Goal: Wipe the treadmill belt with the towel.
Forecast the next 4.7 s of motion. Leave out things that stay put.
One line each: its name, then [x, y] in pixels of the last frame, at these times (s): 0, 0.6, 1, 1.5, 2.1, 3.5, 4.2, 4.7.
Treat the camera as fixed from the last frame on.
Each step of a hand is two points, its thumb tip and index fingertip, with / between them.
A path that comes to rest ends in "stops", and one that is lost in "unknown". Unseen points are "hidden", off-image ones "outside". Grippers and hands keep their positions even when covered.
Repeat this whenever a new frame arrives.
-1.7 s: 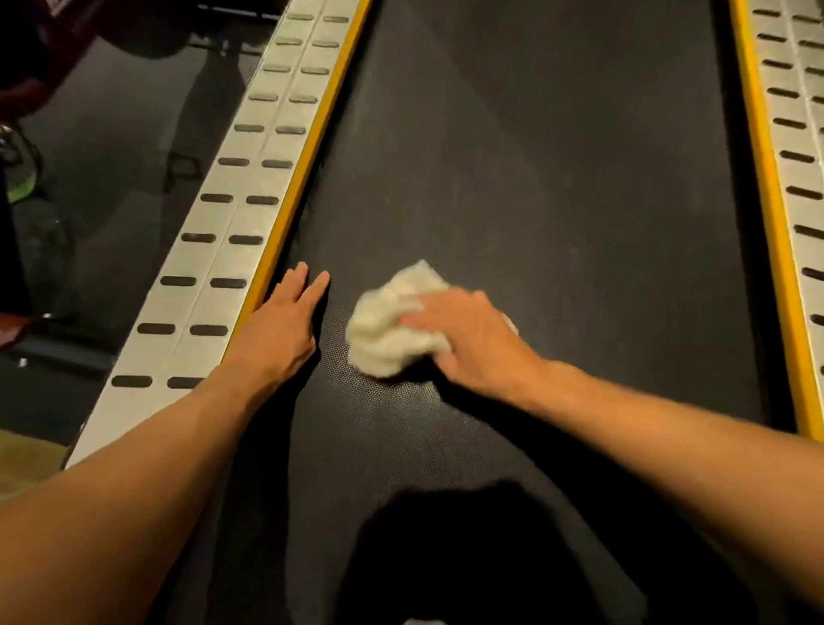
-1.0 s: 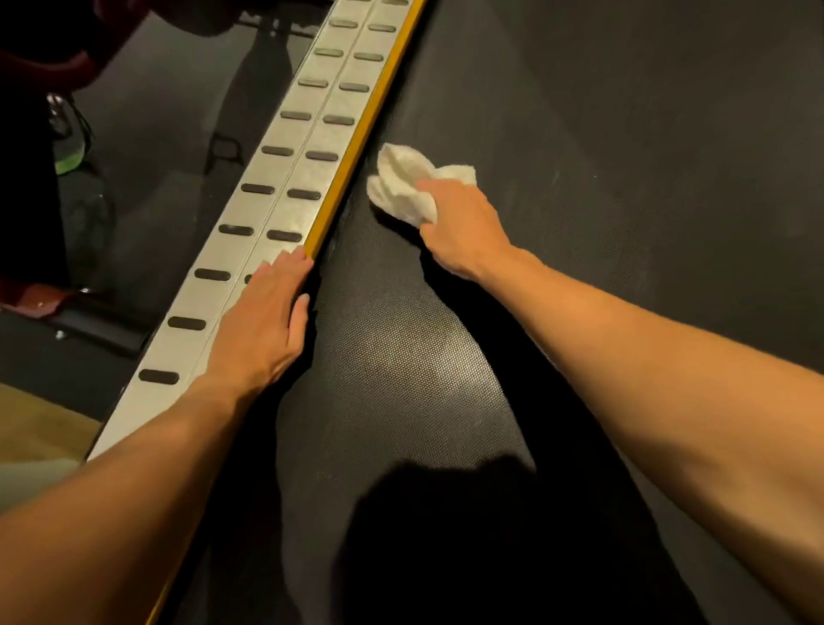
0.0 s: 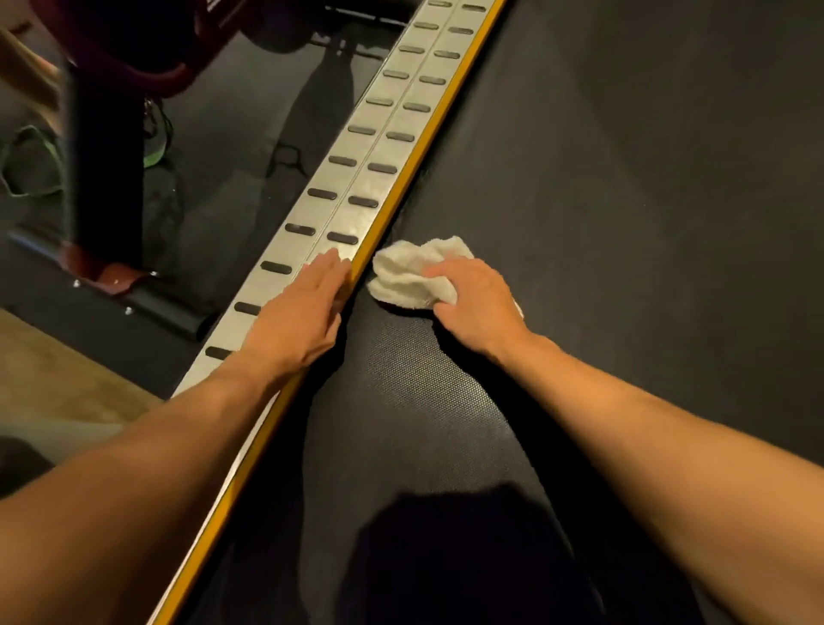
white towel: [425, 273] [397, 273] [389, 293] [397, 313] [401, 460] [536, 381] [511, 414] [563, 470]
left hand: [342, 309]/[350, 253] [303, 352]/[319, 308] [306, 352]/[320, 322] [314, 361]/[340, 317] [320, 383]/[337, 335] [440, 414]/[446, 367] [455, 402]/[451, 364] [465, 400]/[483, 358]
right hand: [440, 304]/[420, 277] [389, 311]/[398, 258] [401, 312]/[389, 283] [416, 343]/[396, 316] [424, 486]/[393, 453] [546, 436]/[545, 389] [522, 457]/[510, 422] [591, 517]/[569, 483]

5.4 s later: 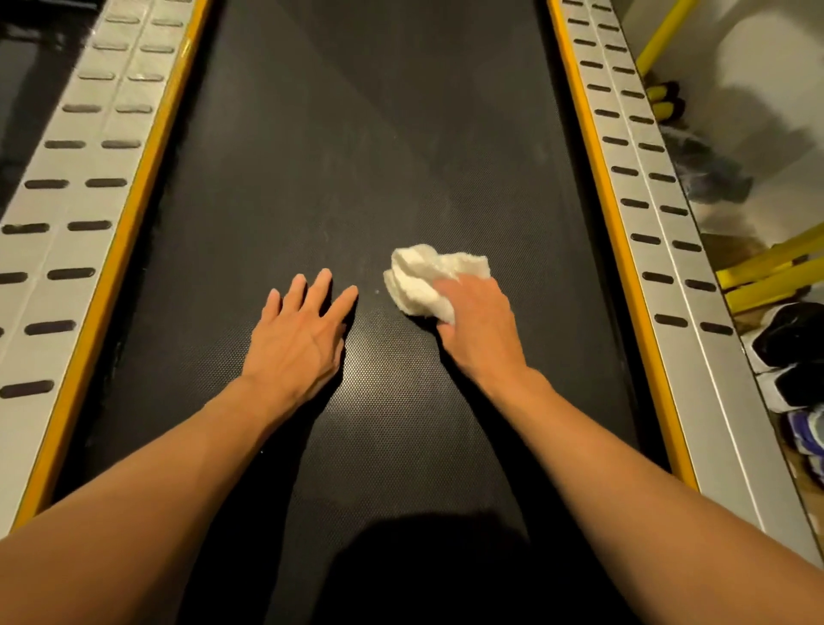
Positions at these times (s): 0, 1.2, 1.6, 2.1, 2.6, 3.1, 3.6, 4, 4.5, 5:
white towel: [434, 281] [500, 309] [512, 342] [550, 335] [556, 376] [485, 462] [414, 521] [385, 538] [313, 580] outside
left hand: [342, 328]/[349, 283] [367, 328]/[354, 293] [384, 354]/[377, 317] [400, 374]/[390, 326] [363, 431]/[363, 379] [360, 439]/[365, 372] [332, 424]/[362, 368] [314, 430]/[353, 368] [182, 490]/[173, 444] [187, 570]/[179, 447]
right hand: [446, 316]/[430, 284] [520, 346]/[505, 319] [531, 371]/[518, 348] [553, 378]/[549, 341] [564, 420]/[554, 391] [497, 518]/[482, 464] [439, 547]/[404, 518] [410, 581]/[382, 544] [340, 624]/[308, 571] outside

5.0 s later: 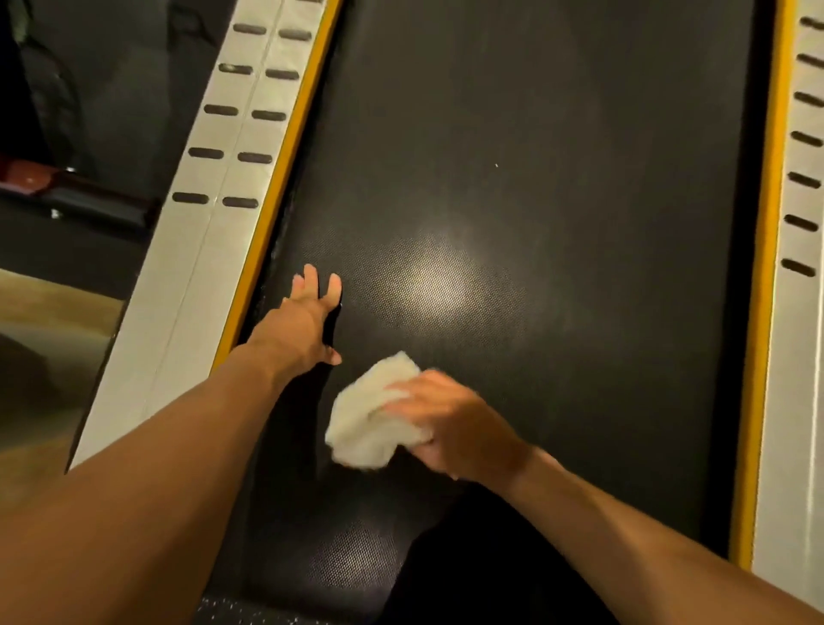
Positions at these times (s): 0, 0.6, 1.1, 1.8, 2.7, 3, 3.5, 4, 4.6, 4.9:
white towel: [379, 411] [514, 138] [472, 157] [356, 322] [298, 314] [277, 389] [327, 381] [380, 346] [359, 490] [435, 383]
left hand: [336, 359]/[335, 274] [330, 354]/[330, 272] [335, 349]/[336, 270] [213, 344]/[209, 328] [202, 369]/[188, 302] [195, 365]/[186, 301] [215, 403]/[215, 346] [223, 429]/[218, 351] [206, 428]/[215, 354] [239, 432]/[214, 355]
right hand: [400, 423]/[373, 413] [510, 159]/[521, 156] [465, 184]/[478, 161] [351, 346]/[356, 301] [314, 340]/[291, 310] [290, 394]/[268, 405] [339, 392]/[306, 383] [388, 370]/[370, 333] [373, 525]/[336, 492] [439, 411]/[428, 368]

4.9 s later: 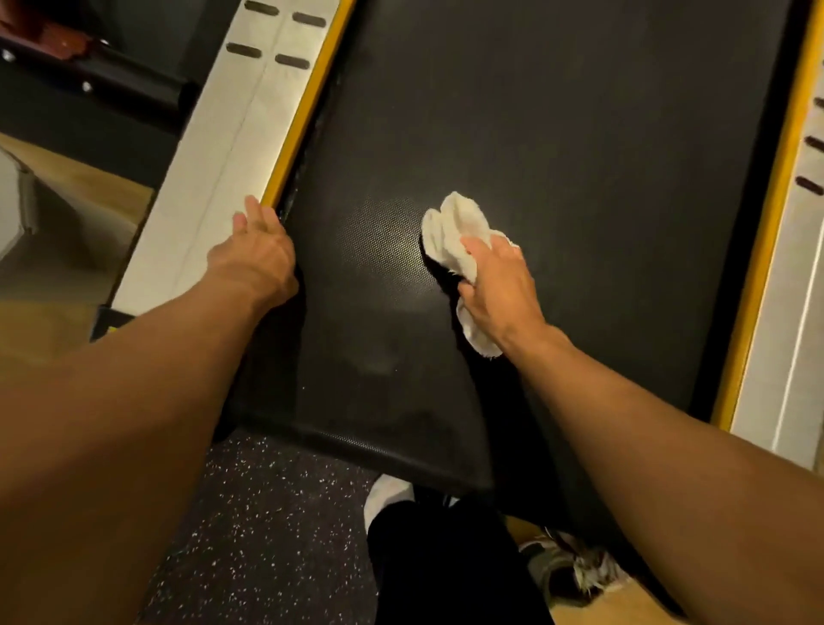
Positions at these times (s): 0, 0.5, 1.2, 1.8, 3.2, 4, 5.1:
white towel: [466, 255] [499, 300] [564, 313] [629, 326] [684, 400] [676, 467] [567, 479]
left hand: [279, 280]/[260, 204] [386, 330]/[414, 233] [438, 336]/[454, 239] [456, 365]/[469, 253] [453, 360]/[469, 278] [441, 375]/[458, 300] [432, 405]/[451, 355]
right hand: [467, 280]/[460, 241] [499, 327]/[487, 302] [567, 332]/[574, 297] [614, 346]/[628, 319] [672, 417]/[697, 385] [672, 486]/[690, 450] [562, 519]/[570, 481]

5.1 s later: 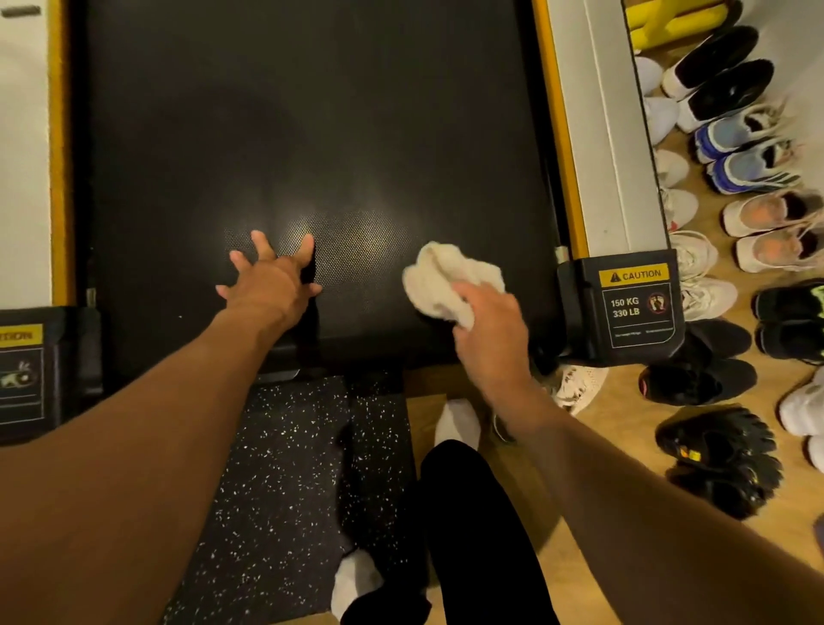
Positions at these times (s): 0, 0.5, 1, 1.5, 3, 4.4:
white towel: [451, 285] [384, 303] [325, 306] [307, 273] [168, 270] [304, 382]
left hand: [312, 284]/[309, 233] [247, 288]/[265, 239] [193, 310]/[221, 260] [193, 327]/[216, 270] [38, 381]/[30, 313] [181, 379]/[160, 336]
right hand: [461, 321]/[454, 286] [406, 341]/[383, 305] [340, 332]/[309, 297] [330, 306]/[309, 259] [185, 293]/[169, 261] [327, 390]/[305, 392]

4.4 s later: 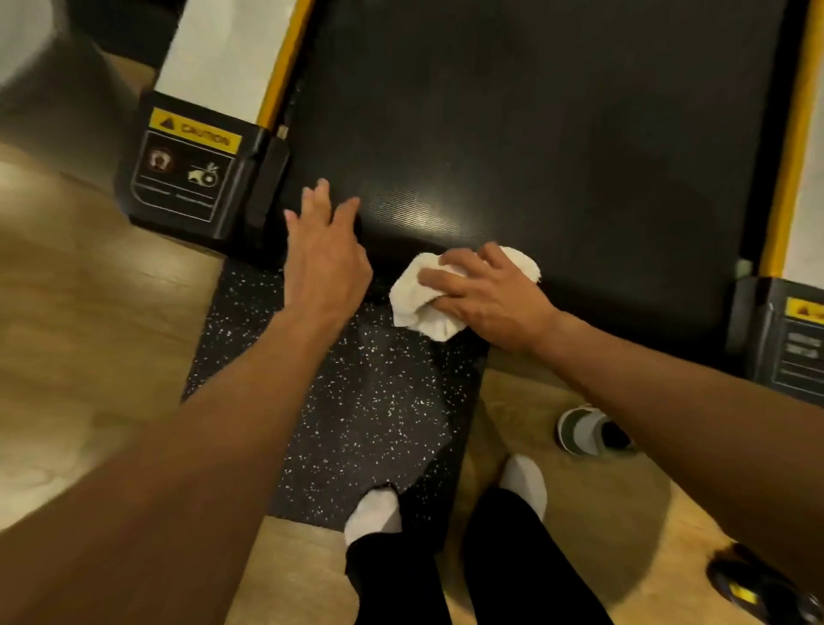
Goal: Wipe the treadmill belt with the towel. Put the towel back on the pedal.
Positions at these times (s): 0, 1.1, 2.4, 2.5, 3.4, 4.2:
white towel: [444, 292] [551, 365] hidden hidden hidden hidden
left hand: [350, 237]/[347, 189] [518, 282]/[525, 283] unknown
right hand: [463, 310]/[441, 303] [568, 358]/[554, 344] unknown

